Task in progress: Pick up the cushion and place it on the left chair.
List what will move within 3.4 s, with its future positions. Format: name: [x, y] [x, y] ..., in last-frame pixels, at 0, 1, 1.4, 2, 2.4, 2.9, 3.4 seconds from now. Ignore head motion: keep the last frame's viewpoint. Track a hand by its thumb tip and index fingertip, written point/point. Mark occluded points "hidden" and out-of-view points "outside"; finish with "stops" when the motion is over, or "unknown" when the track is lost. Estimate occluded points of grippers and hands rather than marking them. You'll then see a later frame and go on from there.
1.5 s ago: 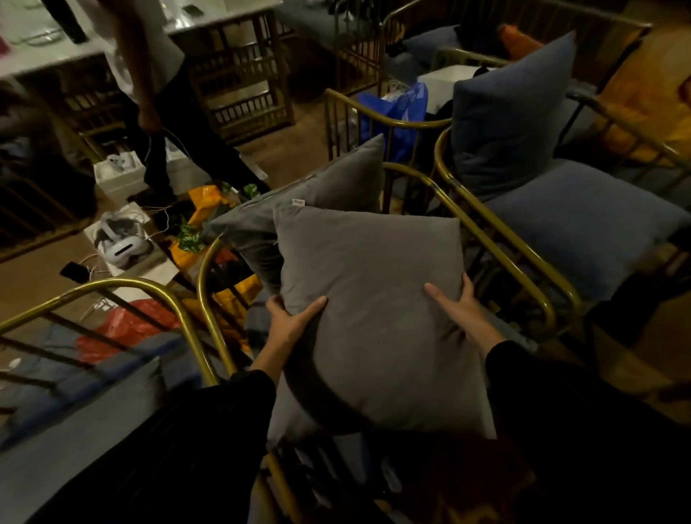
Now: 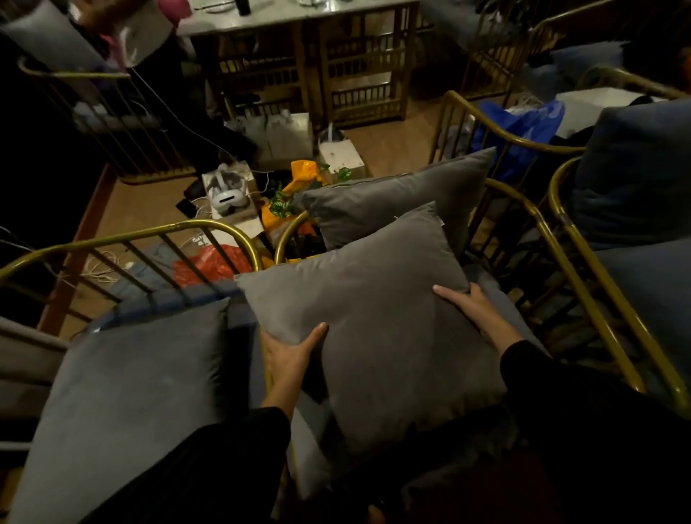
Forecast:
gray square cushion: [378, 335] [84, 255] [57, 233] [109, 266] [117, 274] [81, 261] [107, 263]
left hand: [326, 322]/[271, 319] outside outside [35, 300]/[37, 303] [41, 306]/[54, 313] outside [25, 244]/[19, 253]
right hand: [431, 283]/[459, 284] [149, 235]/[185, 219] [142, 263]/[174, 228] [180, 273]/[198, 278] [193, 278]/[206, 284] [145, 245]/[192, 228] [156, 244]/[199, 232]

